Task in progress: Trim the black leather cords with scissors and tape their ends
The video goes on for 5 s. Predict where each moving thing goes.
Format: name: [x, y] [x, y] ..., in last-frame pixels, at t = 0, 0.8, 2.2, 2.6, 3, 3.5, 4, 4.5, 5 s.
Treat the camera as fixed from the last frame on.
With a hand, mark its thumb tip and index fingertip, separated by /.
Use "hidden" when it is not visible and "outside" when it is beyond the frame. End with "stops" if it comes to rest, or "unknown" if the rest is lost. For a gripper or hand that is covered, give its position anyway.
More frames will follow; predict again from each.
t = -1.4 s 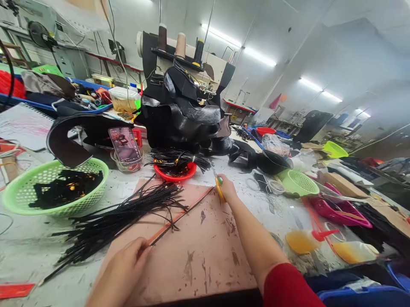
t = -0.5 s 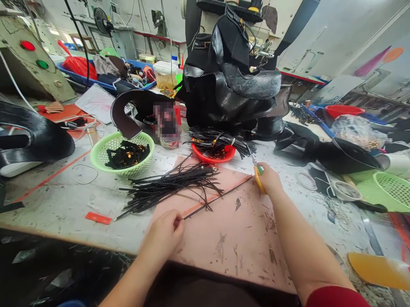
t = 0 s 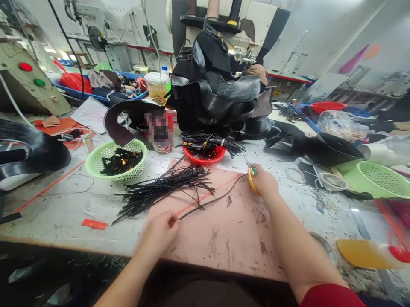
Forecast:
scissors with yellow and green handles: [250, 174] [267, 190] stops
roll of masking tape: [324, 250] [327, 254] outside [325, 305] [319, 300] [314, 295] [322, 297] [310, 282] [298, 228]
black leather cord: [213, 200] [242, 206] [267, 239] [265, 238] [265, 236] [279, 246] [284, 253] [284, 257] [248, 223]
left hand: [177, 222]/[178, 227] [230, 229]/[226, 226] [260, 263]/[255, 263] [258, 264]/[257, 264] [260, 265]/[257, 265] [273, 278]/[258, 269] [284, 294]/[269, 291] [280, 289]/[265, 284] [246, 243]/[236, 244]
right hand: [251, 174]/[253, 167] [301, 225]/[310, 235] [267, 271]/[266, 264] [266, 267]/[266, 262] [262, 266]/[260, 257] [268, 271]/[260, 265] [276, 285]/[270, 280] [276, 277]/[274, 278] [287, 219]/[279, 215]

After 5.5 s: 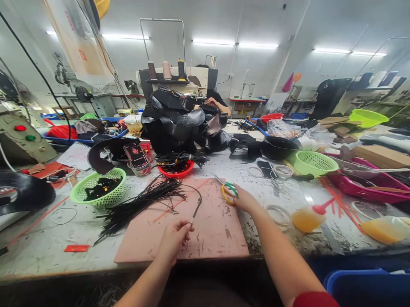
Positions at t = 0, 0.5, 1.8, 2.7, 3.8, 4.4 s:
scissors with yellow and green handles: [226, 188] [199, 233] [86, 248] [238, 212] stops
roll of masking tape: [277, 217] [277, 217] [277, 217] [277, 217] [266, 246] [262, 240]
black leather cord: [197, 206] [167, 210] [106, 248] [203, 229] [214, 229] [226, 226]
left hand: [194, 224]/[192, 226] [167, 214]/[167, 215] [104, 250]/[107, 246] [206, 241]/[202, 235] [237, 241]/[232, 248] [233, 240]/[230, 250]
right hand: [237, 196]/[236, 184] [202, 242]/[195, 227] [111, 254]/[117, 231] [247, 200]/[247, 203] [239, 240]/[240, 243] [233, 236]/[237, 219]

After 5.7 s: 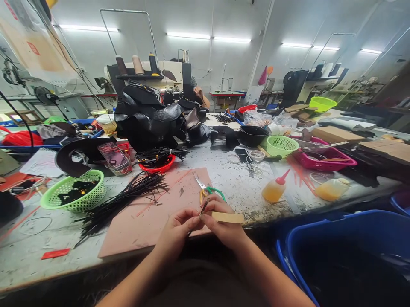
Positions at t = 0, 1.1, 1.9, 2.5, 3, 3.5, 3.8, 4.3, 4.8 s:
scissors with yellow and green handles: [206, 190] [206, 190] [203, 194] [209, 241] [250, 277] [222, 244] [201, 221] [155, 211] [139, 209]
roll of masking tape: [227, 218] [255, 204] [261, 207] stops
black leather cord: [202, 211] [199, 211] [185, 206] [194, 211] [228, 238] [224, 234] [203, 224] [178, 228] [169, 228]
left hand: [201, 218]/[200, 219] [201, 219]/[198, 225] [185, 212]/[185, 217] [192, 214]/[192, 219] [226, 246]/[226, 251] [228, 242]/[228, 246] [202, 230]/[201, 234] [174, 233]/[179, 237] [166, 233]/[171, 236]
right hand: [202, 215]/[204, 217] [240, 201]/[236, 197] [216, 203]/[213, 188] [214, 256]/[209, 242] [249, 286]/[238, 273] unknown

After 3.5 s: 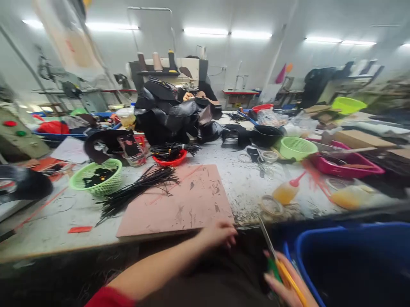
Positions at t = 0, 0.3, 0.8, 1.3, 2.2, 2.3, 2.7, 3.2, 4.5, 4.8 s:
scissors with yellow and green handles: [237, 231] [220, 206] [172, 196] [159, 193] [193, 158] [193, 158] [193, 160] [196, 162] [215, 168] [215, 168]
roll of masking tape: [271, 206] [271, 206] [271, 206] [271, 206] [271, 206] [271, 206] [271, 206] [271, 206] [256, 197] [220, 206]
black leather cord: [234, 229] [214, 216] [190, 217] [181, 216] [174, 190] [175, 190] [175, 193] [180, 192] [199, 182] [206, 191]
left hand: [237, 236]/[237, 240] [213, 221]/[212, 225] [186, 221]/[190, 225] [178, 220]/[182, 224] [152, 206]/[153, 210] [153, 205]/[154, 209] [151, 209]/[152, 213] [149, 212]/[152, 214] [196, 189]/[195, 189] [204, 207]/[202, 209]

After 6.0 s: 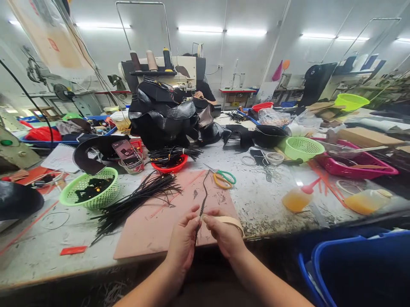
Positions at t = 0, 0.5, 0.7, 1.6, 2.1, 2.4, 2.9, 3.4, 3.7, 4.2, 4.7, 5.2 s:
scissors with yellow and green handles: [220, 177] [220, 177] [220, 177] [220, 177] [220, 177] [220, 177] [220, 177] [217, 177] [199, 217] [134, 239] [105, 252] [143, 225]
roll of masking tape: [229, 224] [230, 224] [230, 225] [233, 223] [231, 223] [235, 223] [266, 192] [266, 202] stops
black leather cord: [203, 204] [205, 204] [205, 202] [212, 206] [216, 212] [221, 215] [193, 196] [186, 193] [162, 203] [99, 264] [72, 288] [142, 232]
left hand: [201, 217]/[199, 218] [202, 218]/[202, 220] [203, 219]/[203, 220] [207, 222]/[206, 226] [210, 226]/[207, 229] [214, 226]/[210, 233] [196, 212]/[194, 216] [184, 211]/[185, 214] [165, 206]/[166, 210] [109, 224]/[109, 228] [85, 246]/[90, 249] [143, 238]/[142, 238]
right hand: [205, 217]/[207, 216] [204, 217]/[208, 218] [205, 216]/[207, 215] [206, 220]/[208, 222] [206, 222]/[206, 226] [210, 223]/[207, 227] [250, 194]/[256, 195] [224, 185]/[222, 171] [202, 223]/[196, 210] [142, 246]/[140, 241] [109, 260]/[121, 259] [146, 234]/[137, 217]

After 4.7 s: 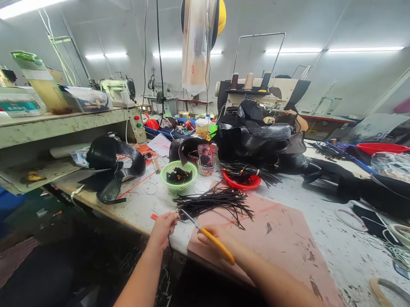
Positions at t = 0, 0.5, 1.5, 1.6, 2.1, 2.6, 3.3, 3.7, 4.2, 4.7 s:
scissors with yellow and green handles: [204, 231] [253, 229] [300, 198] [294, 196] [286, 196] [289, 199] [302, 208] stops
roll of masking tape: [392, 293] [392, 293] [392, 293] [392, 293] [392, 293] [392, 293] [392, 293] [351, 257] [322, 260] [324, 261]
black leather cord: [170, 241] [235, 232] [248, 212] [246, 211] [246, 213] [250, 216] [259, 208] [296, 230] [318, 248] [320, 248]
left hand: [182, 214]/[181, 218] [238, 239]/[232, 237] [221, 221]/[218, 223] [221, 222]/[219, 224] [220, 221]/[220, 226] [219, 226]/[221, 230] [254, 220]/[245, 224] [299, 241]/[287, 243] [318, 270]/[310, 274] [321, 272]/[310, 271]
right hand: [197, 237]/[202, 242] [237, 236]/[231, 215] [295, 198]/[292, 187] [292, 199]/[288, 187] [287, 198]/[285, 188] [288, 201]/[288, 192] [360, 228]/[356, 229] [352, 259]/[354, 259] [320, 260]/[317, 255] [319, 257]/[312, 251]

